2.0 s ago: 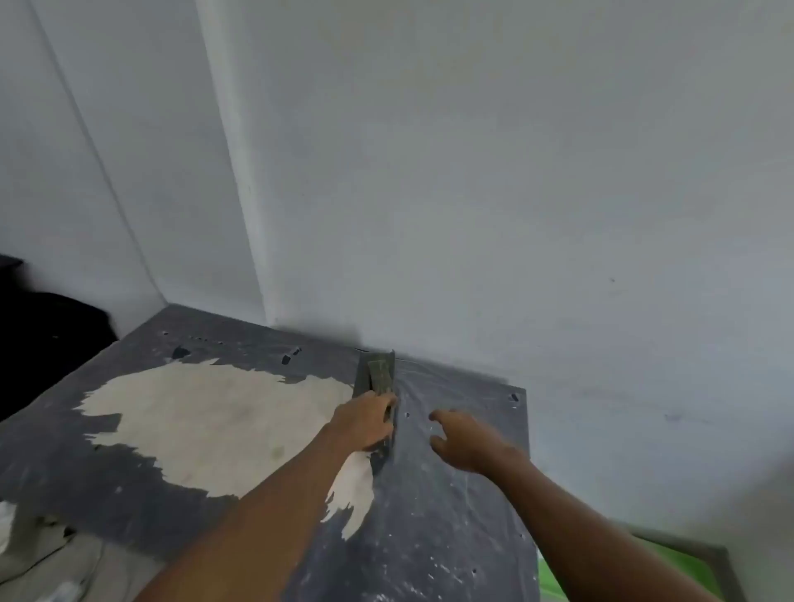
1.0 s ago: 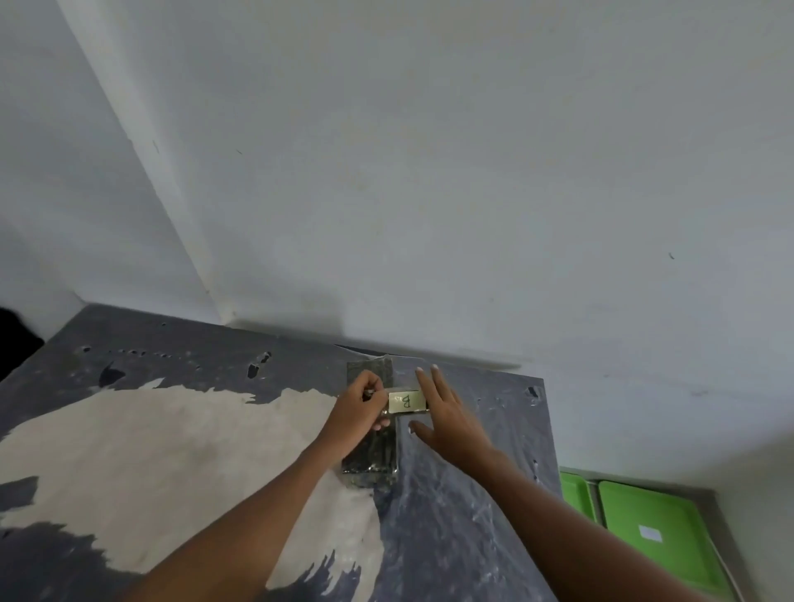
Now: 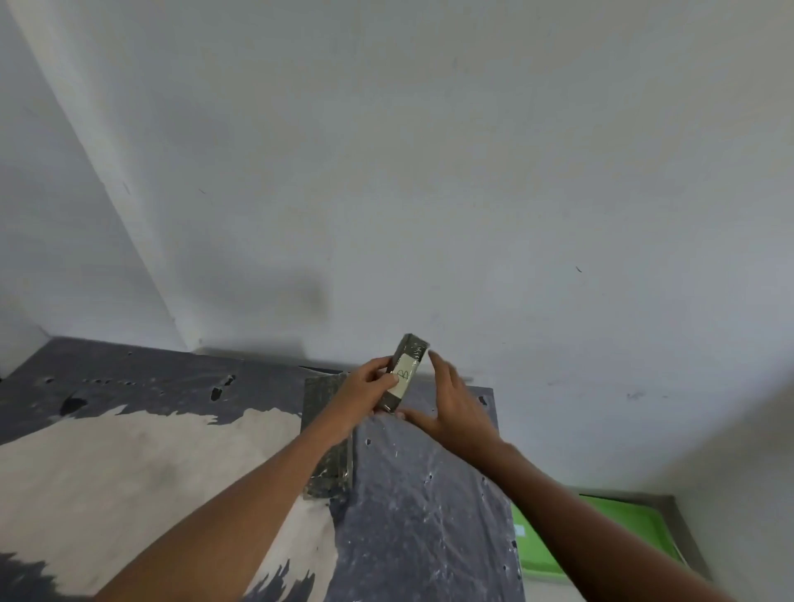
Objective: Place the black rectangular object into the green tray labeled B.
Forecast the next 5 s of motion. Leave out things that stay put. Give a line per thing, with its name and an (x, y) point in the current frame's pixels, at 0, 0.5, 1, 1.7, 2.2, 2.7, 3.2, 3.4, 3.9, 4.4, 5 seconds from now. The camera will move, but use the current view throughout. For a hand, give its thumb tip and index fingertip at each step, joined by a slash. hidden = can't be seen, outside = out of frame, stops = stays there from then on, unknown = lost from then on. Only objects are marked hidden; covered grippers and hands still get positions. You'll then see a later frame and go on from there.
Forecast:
small black rectangular block labeled B: (402, 372) (425, 356) (482, 383) (680, 554) outside outside (713, 588) (678, 588) (649, 559) (611, 523) (608, 516)
left hand: (396, 376)/(398, 357) (405, 349)/(408, 337) (462, 376)/(465, 366) (645, 548)/(643, 528) outside outside (693, 586)/(690, 573) (664, 588)/(658, 570) (619, 565)/(613, 552) (589, 548)/(581, 527) (590, 549)/(580, 526)
right hand: (397, 410)/(432, 351) (446, 371)/(445, 339) (499, 404)/(499, 371) (696, 583)/(683, 537) outside outside (722, 599)/(714, 578) (686, 597)/(680, 580) (658, 568)/(652, 555) (623, 531)/(615, 519) (623, 526)/(614, 510)

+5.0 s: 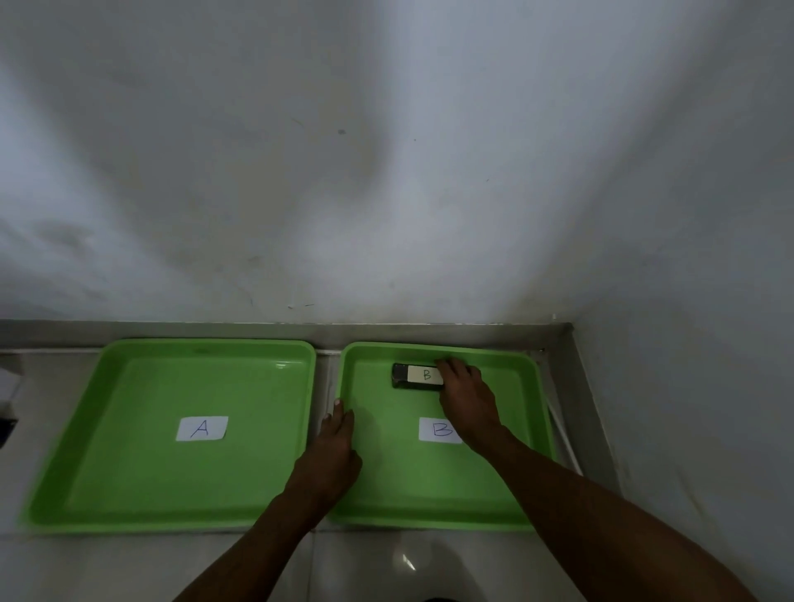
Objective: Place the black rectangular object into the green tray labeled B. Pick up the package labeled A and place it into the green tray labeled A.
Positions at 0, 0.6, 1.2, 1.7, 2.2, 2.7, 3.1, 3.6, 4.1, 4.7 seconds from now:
left hand: (353, 451)/(348, 404) (315, 498)/(324, 434) unknown
right hand: (453, 392)/(441, 364) (435, 470)/(435, 421) unknown

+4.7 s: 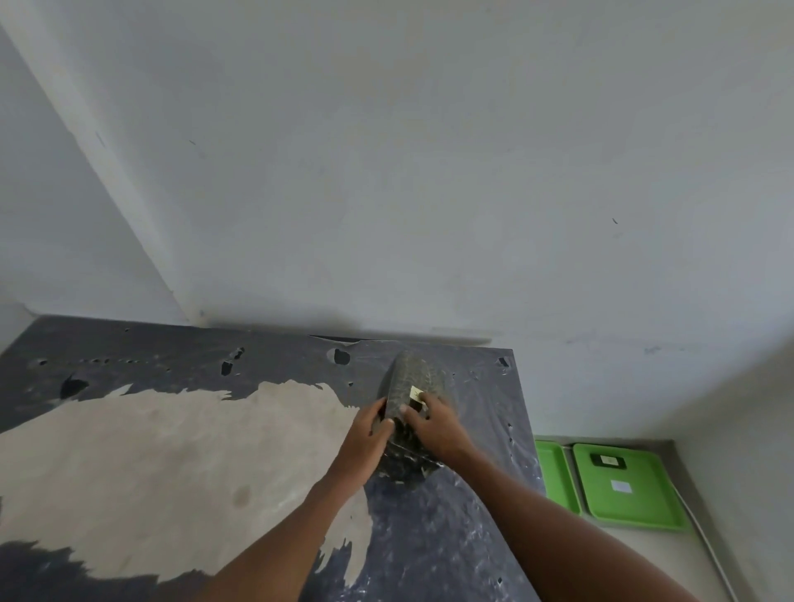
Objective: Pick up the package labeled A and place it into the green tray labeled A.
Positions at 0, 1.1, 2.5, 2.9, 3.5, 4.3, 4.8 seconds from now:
large black plastic-wrapped package labeled A: (412, 416) (429, 431) (526, 452) (641, 526) (719, 526) (577, 494) (548, 486)
left hand: (393, 417)/(398, 401) (395, 461)/(407, 402) (516, 511)/(508, 427) outside/(622, 502) (736, 583)/(711, 497) (575, 522)/(575, 477) (528, 505)/(525, 472)
right hand: (400, 407)/(417, 397) (451, 470)/(452, 411) (581, 496)/(575, 430) (731, 601)/(721, 509) outside/(784, 504) (610, 525)/(599, 477) (579, 511)/(571, 470)

